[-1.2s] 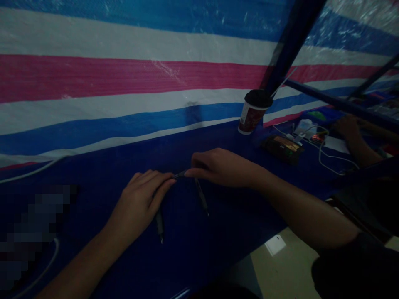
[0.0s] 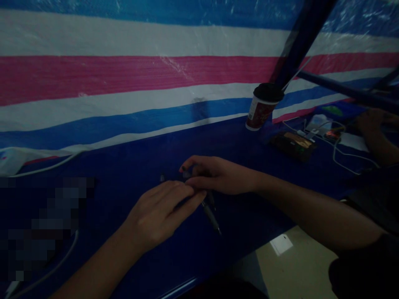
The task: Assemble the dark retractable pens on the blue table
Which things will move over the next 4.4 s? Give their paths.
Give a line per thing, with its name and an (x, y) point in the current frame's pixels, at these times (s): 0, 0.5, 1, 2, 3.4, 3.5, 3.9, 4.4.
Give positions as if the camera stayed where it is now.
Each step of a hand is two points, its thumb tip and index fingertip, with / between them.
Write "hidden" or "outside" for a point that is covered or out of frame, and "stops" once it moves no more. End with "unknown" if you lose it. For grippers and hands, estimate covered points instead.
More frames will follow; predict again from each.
dark retractable pen with grey grip: (204, 203) (205, 184) (207, 183) (205, 189) stops
dark retractable pen with grey grip: (162, 179) (162, 179) (166, 202) (171, 178) (178, 174) (180, 170) (181, 178) (185, 179)
left hand: (198, 196)/(198, 199) (175, 173)/(176, 167) (172, 181)/(164, 172) (160, 161)/(152, 155) (174, 177)/(178, 178) (172, 175)/(178, 171) (169, 177)/(179, 174) (178, 184)/(180, 186)
right hand: (185, 186)/(180, 175) (194, 166)/(191, 153) (199, 159)/(198, 150) (198, 164)/(199, 157) (193, 177)/(208, 181) (190, 172)/(213, 179) (189, 180)/(209, 189) (196, 185)/(206, 187)

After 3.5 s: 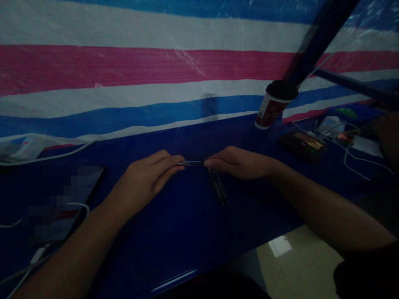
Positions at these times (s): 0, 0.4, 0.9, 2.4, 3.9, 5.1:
dark retractable pen with grey grip: (192, 163) (194, 170) (196, 172) (193, 163) stops
left hand: (183, 168)/(188, 165) (181, 170)/(190, 168) (190, 177)/(190, 179) (187, 168)/(187, 176) (190, 170)/(193, 167) (188, 169)/(187, 169)
right hand: (202, 166)/(222, 175) (201, 173)/(218, 184) (206, 179)/(215, 183) (207, 153)/(210, 157) (207, 153)/(222, 164) (203, 160)/(211, 172)

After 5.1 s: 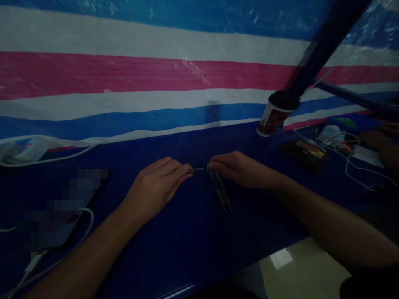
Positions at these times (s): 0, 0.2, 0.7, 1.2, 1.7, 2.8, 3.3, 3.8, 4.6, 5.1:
dark retractable pen with grey grip: (218, 189) (218, 189) (218, 189) (218, 189) (218, 189) (218, 189) (218, 189) (218, 189) (214, 193) (203, 195)
dark retractable pen with grey grip: (198, 169) (197, 170) (198, 172) (193, 168) (191, 170) (196, 192) (195, 194) (200, 192) (205, 198) (197, 196)
dark retractable pen with grey grip: (222, 189) (222, 189) (222, 189) (222, 189) (222, 189) (222, 189) (222, 189) (227, 187) (222, 189) (207, 195)
left hand: (191, 175)/(190, 174) (191, 177)/(192, 173) (191, 177)/(190, 176) (192, 167)/(182, 168) (187, 157)/(183, 160) (196, 165)/(185, 162) (198, 165)/(186, 161) (198, 164)/(186, 163) (202, 170)/(191, 171) (201, 174)/(196, 166)
right hand: (206, 166)/(214, 178) (205, 176)/(203, 169) (206, 171)/(214, 181) (207, 168)/(206, 167) (202, 179)/(207, 191) (220, 186)/(246, 190) (218, 189)/(239, 195) (224, 188)/(238, 192) (216, 189)/(231, 197) (209, 190)/(218, 200)

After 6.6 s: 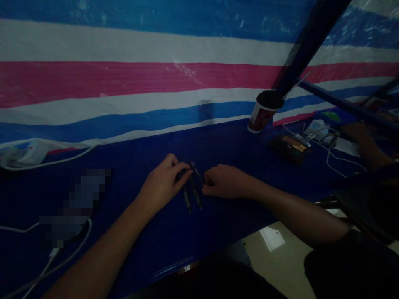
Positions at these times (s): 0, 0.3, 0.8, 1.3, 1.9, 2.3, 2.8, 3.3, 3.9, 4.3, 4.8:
dark retractable pen with grey grip: (194, 189) (187, 197) (182, 196) (179, 199) stops
dark retractable pen with grey grip: (186, 194) (183, 199) (178, 197) (175, 200) stops
dark retractable pen with grey grip: (199, 178) (200, 181) (198, 180) (195, 171) (193, 169) (197, 169) (197, 173) (197, 166) (198, 164) (197, 163) (196, 157)
left hand: (190, 172)/(190, 170) (194, 180)/(190, 185) (189, 179)/(189, 176) (193, 176)/(177, 181) (189, 167)/(189, 168) (196, 173)/(193, 168) (197, 172)/(188, 179) (191, 169)/(190, 172) (191, 167)/(192, 168) (190, 166)/(192, 168) (187, 166)/(189, 166)
right hand: (203, 188)/(211, 189) (201, 190)/(212, 190) (200, 187)/(206, 186) (202, 182)/(207, 177) (191, 170)/(197, 180) (200, 165)/(207, 179) (200, 176)/(210, 183) (201, 165)/(206, 169) (202, 161)/(207, 164) (201, 165)/(204, 158) (207, 152)/(212, 144)

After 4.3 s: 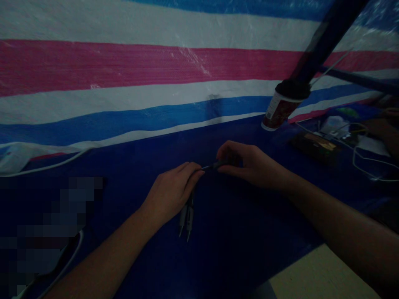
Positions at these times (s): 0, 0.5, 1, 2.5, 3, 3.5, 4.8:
dark retractable pen with grey grip: (209, 167) (209, 159) (215, 153) (213, 166) (214, 170) (223, 189) (230, 179)
left hand: (202, 171)/(202, 173) (198, 171)/(199, 171) (198, 169)/(201, 169) (201, 170)/(205, 165) (203, 172)/(205, 168) (213, 184)/(212, 179) (203, 176)/(203, 172)
right hand: (216, 169)/(218, 161) (226, 152)/(231, 141) (237, 133)/(243, 124) (219, 169)/(222, 167) (221, 163)/(238, 181) (218, 185)/(214, 187) (219, 153)/(225, 145)

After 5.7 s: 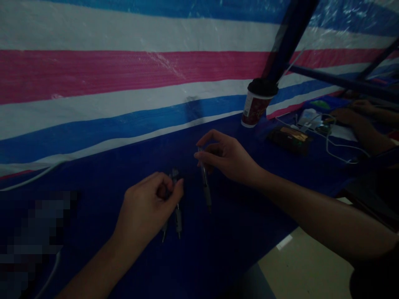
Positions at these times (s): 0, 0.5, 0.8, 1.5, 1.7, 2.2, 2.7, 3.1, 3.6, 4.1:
dark retractable pen with grey grip: (177, 203) (178, 195) (177, 186) (164, 176) (164, 176) (182, 178) (185, 182) (186, 182) (189, 182) (187, 173)
dark retractable pen with grey grip: (205, 180) (208, 185) (207, 189) stops
left hand: (182, 181)/(171, 195) (174, 180)/(172, 193) (171, 175)/(175, 185) (161, 165)/(163, 179) (163, 170)/(162, 178) (170, 175)/(171, 174) (181, 185)/(178, 187) (171, 184)/(185, 176) (181, 189)/(184, 183) (181, 181)/(183, 183)
right hand: (191, 156)/(200, 148) (190, 160)/(200, 151) (191, 165)/(199, 156) (186, 171)/(191, 166) (184, 196)/(191, 202) (193, 178)/(225, 183) (200, 184)/(210, 188) (196, 176)/(223, 183) (198, 185)/(217, 189) (199, 168)/(208, 174)

